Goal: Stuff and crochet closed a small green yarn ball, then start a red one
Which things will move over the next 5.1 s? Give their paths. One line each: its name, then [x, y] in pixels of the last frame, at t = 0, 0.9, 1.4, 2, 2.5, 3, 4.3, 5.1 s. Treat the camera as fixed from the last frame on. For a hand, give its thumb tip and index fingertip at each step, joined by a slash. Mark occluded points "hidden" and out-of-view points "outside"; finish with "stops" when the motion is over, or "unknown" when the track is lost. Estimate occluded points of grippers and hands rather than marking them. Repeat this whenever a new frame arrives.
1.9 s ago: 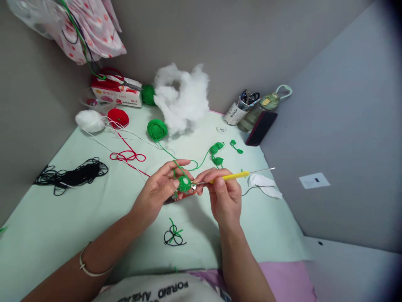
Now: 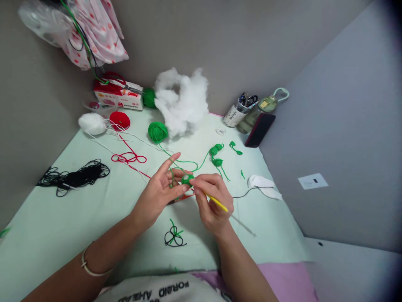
small green crocheted ball: [187, 180] [180, 181] [175, 189] [183, 183] [184, 183] [186, 184] [183, 199] [179, 196]
yellow-handled crochet hook: [219, 204] [227, 183] [227, 185] [216, 178] [216, 181] [215, 180] [212, 187] [212, 184]
left hand: [190, 183]/[180, 153] [183, 183]/[182, 157] [177, 185]/[188, 166] [184, 185]/[189, 166] [184, 183]/[192, 171] [186, 184]/[192, 177] [184, 195]/[195, 170] unknown
right hand: [196, 189]/[187, 179] [211, 181]/[204, 180] [211, 185]/[203, 185] [206, 176]/[199, 179] [203, 178]/[196, 179] [200, 178]/[195, 178] [193, 189]/[190, 188] [198, 186]/[193, 183]

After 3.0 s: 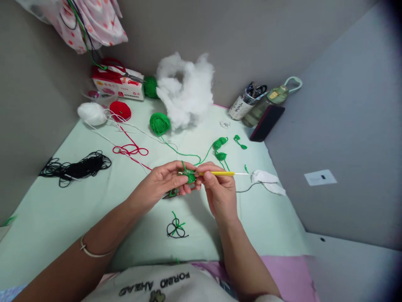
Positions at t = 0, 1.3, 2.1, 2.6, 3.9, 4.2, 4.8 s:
small green crocheted ball: [189, 177] [186, 192] [182, 190] [179, 188] [185, 181] [184, 180] [182, 173]
yellow-handled crochet hook: [220, 174] [218, 181] [218, 178] [223, 171] [225, 170] [229, 175] [220, 207]
left hand: [190, 177]/[195, 171] [188, 189]/[199, 163] unknown
right hand: [205, 171]/[199, 171] [197, 183]/[194, 181] [202, 179]/[197, 177] [215, 169]/[209, 171] [215, 170]/[206, 174] [211, 175]/[201, 177] [198, 187]/[190, 179]

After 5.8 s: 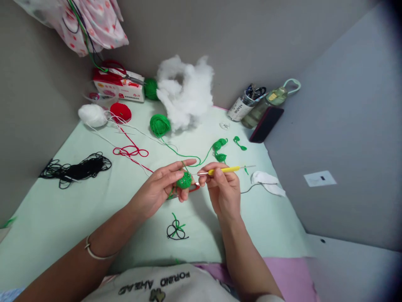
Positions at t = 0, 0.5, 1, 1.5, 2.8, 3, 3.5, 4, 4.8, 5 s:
small green crocheted ball: [185, 180] [189, 180] [185, 179] [182, 178] [183, 177] [185, 176] [183, 175] [184, 173] [182, 182] [183, 190]
yellow-handled crochet hook: [225, 170] [225, 179] [225, 169] [221, 189] [221, 198] [228, 187] [219, 206] [204, 212] [229, 180] [229, 178]
left hand: [184, 171]/[196, 163] [193, 183]/[195, 162] [191, 183]/[192, 161] [190, 183]/[185, 172] [191, 179]/[189, 165] [187, 176]/[190, 161] [186, 175]/[185, 160] [185, 175]/[183, 156] [188, 185]/[193, 159] [185, 191]/[198, 168]
right hand: [216, 169]/[206, 171] [206, 176]/[199, 175] [216, 168]/[206, 173] [200, 182]/[191, 181] [200, 185]/[190, 185] [208, 181]/[198, 181] [196, 187]/[188, 183] [192, 189]/[182, 182] [211, 178]/[203, 177] [215, 178]/[206, 180]

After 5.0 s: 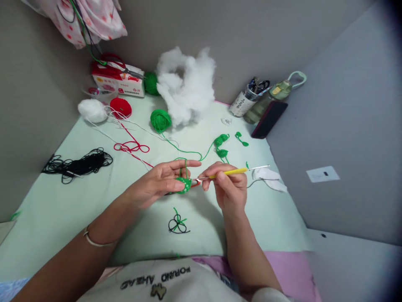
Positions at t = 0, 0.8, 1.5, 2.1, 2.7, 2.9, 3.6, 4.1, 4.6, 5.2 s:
small green crocheted ball: [185, 185] [180, 181] [184, 176] [182, 175] [180, 174] [180, 174] [181, 175] [180, 175] [182, 171] [186, 172]
yellow-handled crochet hook: [231, 172] [225, 168] [220, 177] [223, 165] [223, 170] [221, 174] [222, 167] [217, 170] [221, 187] [218, 197]
left hand: [187, 186]/[200, 163] [181, 179]/[194, 169] [192, 183]/[196, 161] [189, 181]/[192, 162] [188, 180]/[191, 163] [186, 178]/[190, 164] [189, 180]/[191, 166] [185, 181]/[191, 167] [190, 175]/[191, 159] [186, 169]/[188, 154]
right hand: [217, 173]/[208, 174] [216, 166]/[207, 173] [200, 174]/[193, 172] [212, 164]/[200, 168] [207, 168]/[195, 171] [202, 172]/[192, 173] [207, 166]/[196, 169] [201, 169]/[192, 172] [200, 177]/[190, 174] [198, 180]/[190, 176]

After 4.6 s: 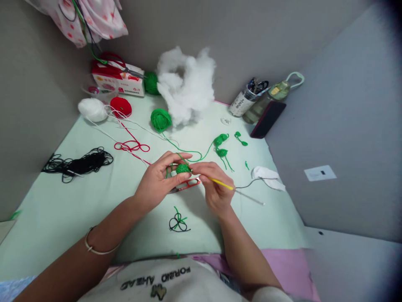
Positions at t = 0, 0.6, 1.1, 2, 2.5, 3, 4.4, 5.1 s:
small green crocheted ball: [183, 169] [186, 170] [190, 172] [178, 178] [179, 174] [180, 181] [183, 172] [188, 174]
yellow-handled crochet hook: [222, 185] [218, 194] [201, 203] [229, 173] [221, 166] [226, 166] [217, 187] [206, 212]
left hand: [190, 173]/[192, 158] [187, 167]/[188, 153] [188, 169]/[191, 154] [181, 169]/[194, 157] [183, 177]/[189, 153] [182, 172]/[199, 165] [191, 175]/[188, 155] [187, 167]/[198, 161]
right hand: [201, 175]/[191, 172] [199, 179]/[191, 174] [193, 182]/[178, 180] [212, 172]/[202, 172] [211, 163]/[203, 168] [218, 166]/[210, 171] [199, 179]/[187, 178] [190, 187]/[182, 185]

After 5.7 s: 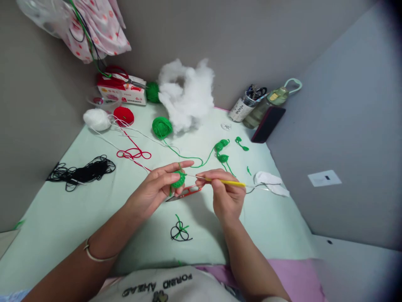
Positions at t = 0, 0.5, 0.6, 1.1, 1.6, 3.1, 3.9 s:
small green crocheted ball: [179, 179] [186, 185] [189, 186] [187, 185] [184, 183] [188, 181] [184, 184]
yellow-handled crochet hook: [230, 183] [228, 175] [227, 181] [224, 174] [227, 174] [229, 205] [230, 210]
left hand: [182, 174]/[192, 164] [187, 178]/[198, 168] [193, 186]/[198, 166] [196, 190]/[193, 165] [191, 189]/[190, 163] [188, 178]/[190, 163] [185, 176]/[191, 158]
right hand: [214, 180]/[207, 177] [220, 174]/[210, 175] [211, 179]/[204, 178] [213, 173]/[205, 176] [216, 176]/[208, 178] [204, 192]/[197, 185] [205, 191]/[200, 187]

